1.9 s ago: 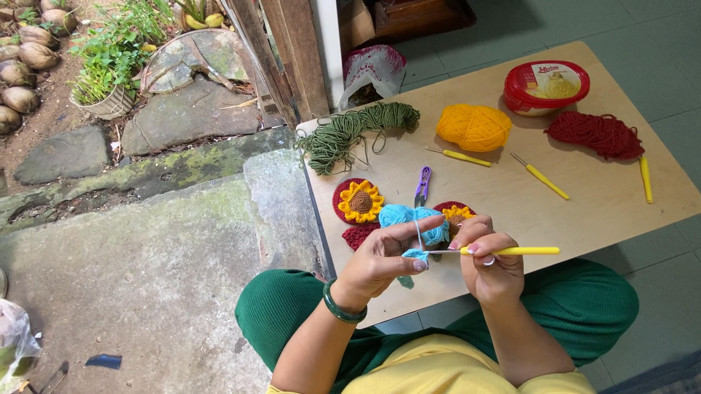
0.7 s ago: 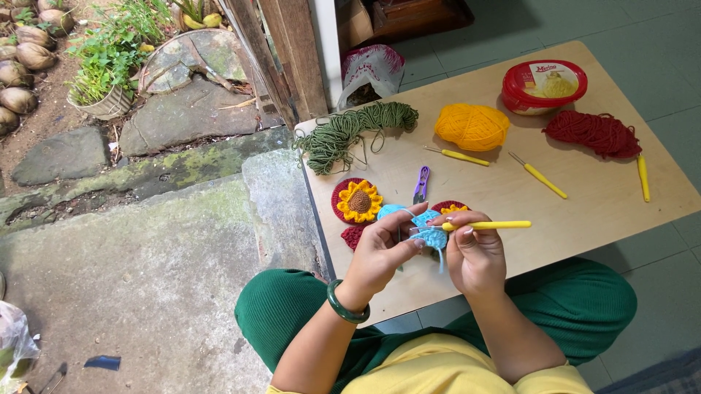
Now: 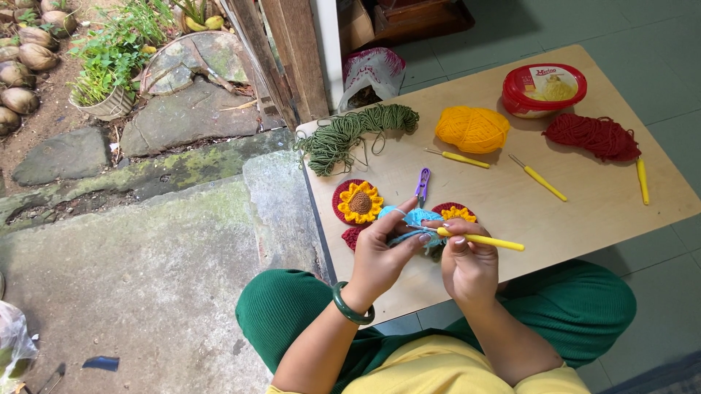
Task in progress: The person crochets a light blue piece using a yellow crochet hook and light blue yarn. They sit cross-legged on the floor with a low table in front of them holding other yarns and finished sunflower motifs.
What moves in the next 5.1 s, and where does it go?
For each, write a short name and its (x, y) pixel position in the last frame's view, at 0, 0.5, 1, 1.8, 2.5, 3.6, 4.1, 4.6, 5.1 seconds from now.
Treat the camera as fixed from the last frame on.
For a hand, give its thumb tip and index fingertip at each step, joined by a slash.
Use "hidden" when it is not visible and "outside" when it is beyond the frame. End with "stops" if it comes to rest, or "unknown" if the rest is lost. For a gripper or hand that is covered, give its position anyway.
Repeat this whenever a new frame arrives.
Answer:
yellow crochet hook: (469, 238) (472, 240) (467, 216) (477, 216) (471, 217) (465, 215) (459, 200) stops
light blue crochet piece: (423, 235) (431, 240) (427, 235) (425, 239) (414, 241) (412, 235) (408, 220) stops
left hand: (427, 238)/(415, 198) (429, 242)/(425, 208) (417, 237)/(421, 219) (412, 238)/(422, 229) (423, 251)/(420, 235) (422, 245)/(420, 217) (403, 224)/(405, 203) (398, 223)/(402, 198) (399, 226)/(403, 196)
right hand: (459, 237)/(448, 231) (455, 244)/(451, 242) (467, 223)/(459, 222) (477, 224)/(464, 224) (470, 225)/(459, 223) (463, 218)/(449, 217) (458, 200)/(445, 202) stops

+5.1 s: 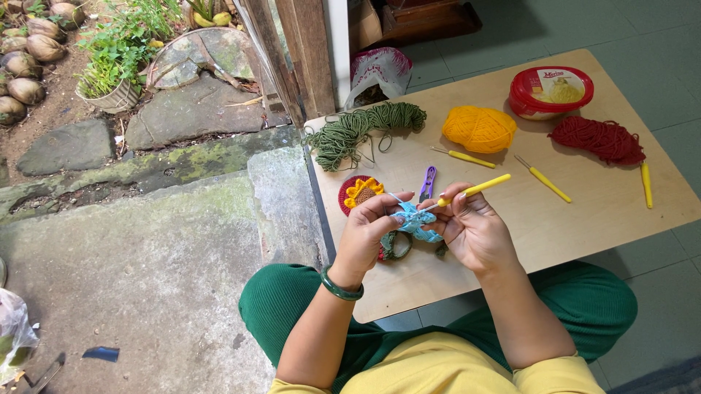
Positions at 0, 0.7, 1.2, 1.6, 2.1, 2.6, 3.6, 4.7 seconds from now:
yellow crochet hook: (464, 194) (464, 194) (465, 194) (468, 199) (469, 217) (452, 245) (471, 219) (477, 246)
light blue crochet piece: (413, 218) (416, 221) (417, 220) (414, 217) (420, 218) (423, 219) (431, 228) (432, 236)
left hand: (406, 222)/(411, 192) (407, 220)/(412, 191) (410, 223)/(414, 198) (407, 222)/(411, 201) (410, 215)/(409, 200) (424, 222)/(414, 188) (434, 241)/(428, 243) (431, 235)/(429, 199)
right hand: (462, 195)/(448, 196) (461, 193)/(448, 196) (461, 194)/(449, 197) (458, 201)/(447, 202) (442, 215)/(435, 215) (439, 228)/(431, 227) (463, 223)/(453, 220) (462, 241)/(449, 239)

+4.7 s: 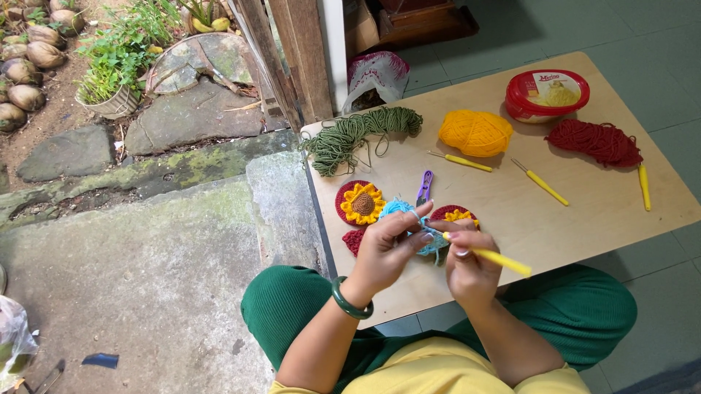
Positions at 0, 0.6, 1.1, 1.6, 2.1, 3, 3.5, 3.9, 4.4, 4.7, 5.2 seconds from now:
yellow crochet hook: (475, 250) (491, 246) (493, 245) (468, 247) (473, 245) (495, 249) (495, 239) (475, 234) (488, 244) (490, 230) (458, 268)
left hand: (430, 239)/(427, 204) (426, 248)/(423, 209) (423, 250)/(427, 216) (434, 251)/(437, 211) (430, 245)/(428, 209) (428, 254)/(431, 222) (426, 255)/(430, 232) (426, 247)/(430, 227) (432, 245)/(433, 224) (419, 241)/(424, 227) (430, 240)/(430, 207)
right hand: (460, 245)/(448, 243) (476, 249)/(473, 248) (479, 250)/(472, 249) (458, 250)/(447, 251) (461, 244)/(448, 244) (478, 252)/(471, 250) (489, 245)/(479, 244) (466, 236)/(455, 236) (474, 241)/(468, 247) (477, 234)/(463, 239) (437, 254)/(433, 259)

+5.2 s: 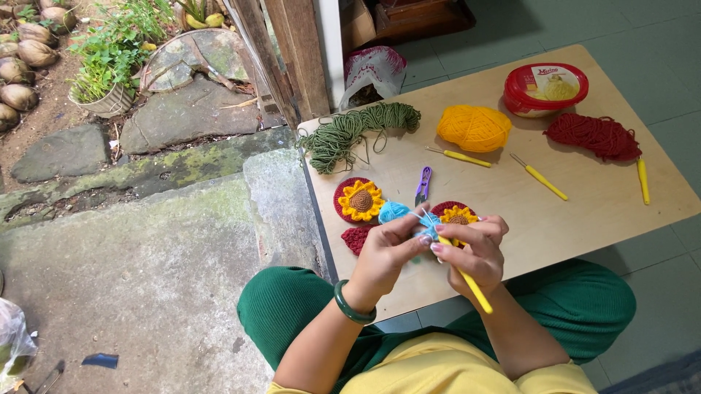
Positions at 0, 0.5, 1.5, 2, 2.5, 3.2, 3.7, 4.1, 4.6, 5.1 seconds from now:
yellow crochet hook: (458, 265) (491, 223) (505, 243) (460, 278) (490, 252) (493, 251) (495, 250) (498, 249) (471, 251) (479, 273)
light blue crochet piece: (429, 230) (430, 236) (437, 253) (433, 247) (424, 252) (423, 258) (424, 257) (422, 258) (431, 254) (439, 261)
left hand: (430, 238)/(430, 204) (420, 234)/(427, 216) (429, 270)/(436, 223) (440, 250)/(432, 210) (425, 254)/(423, 212) (428, 260)/(431, 221) (430, 261)/(434, 220) (428, 259)/(434, 220) (435, 258)/(439, 218) (443, 252)/(441, 212)
right hand: (437, 251)/(433, 256) (482, 229)/(465, 228) (497, 247)/(485, 249) (434, 262)/(438, 271) (477, 259)/(468, 257) (482, 259)/(472, 257) (481, 258)/(475, 255) (484, 256)/(478, 254) (458, 255)/(450, 254) (457, 270)/(451, 268)

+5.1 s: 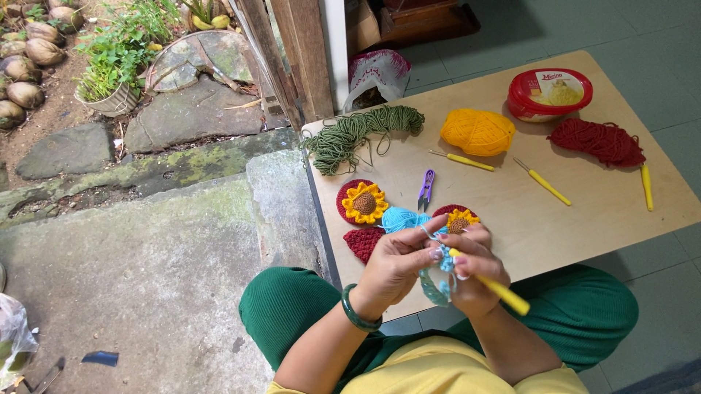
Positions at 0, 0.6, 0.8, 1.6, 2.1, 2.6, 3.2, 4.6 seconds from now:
yellow crochet hook: (481, 276) (504, 243) (496, 229) (494, 235) (464, 271) (498, 235) (480, 249) (495, 252)
light blue crochet piece: (441, 264) (429, 261) (435, 256) (434, 250) (429, 240) (430, 249) (430, 248) (431, 256)
left hand: (445, 255)/(443, 215) (430, 256)/(437, 226) (434, 259)/(440, 229) (430, 250)/(433, 232) (432, 241)/(434, 226) (418, 245)/(431, 233) (438, 256)/(442, 235) (430, 257)/(429, 213)
right hand: (459, 273)/(453, 271) (496, 250)/(485, 249) (496, 236)/(485, 232) (486, 239)/(471, 241) (444, 259)/(439, 257) (485, 239)/(467, 240) (467, 253)/(455, 250) (484, 257)/(480, 255)

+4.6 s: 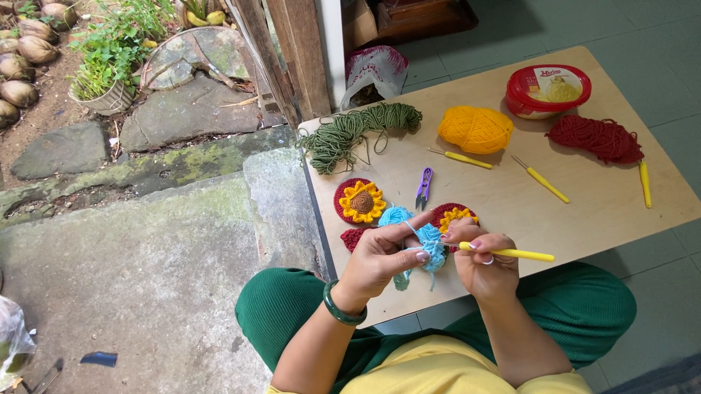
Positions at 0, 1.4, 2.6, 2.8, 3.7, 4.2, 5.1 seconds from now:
yellow crochet hook: (493, 251) (496, 246) (476, 240) (483, 256) (496, 252) (473, 228) (487, 221)
left hand: (428, 257)/(426, 212) (429, 260)/(433, 217) (430, 251)/(435, 215) (433, 245)/(429, 211) (423, 253)/(423, 213) (427, 249)/(425, 205) (418, 243)/(425, 224)
right hand: (482, 256)/(478, 254) (483, 253)/(477, 247) (472, 247)/(461, 242) (470, 256)/(455, 249) (481, 258)/(474, 254) (469, 233)/(456, 230) (482, 228)/(463, 230)

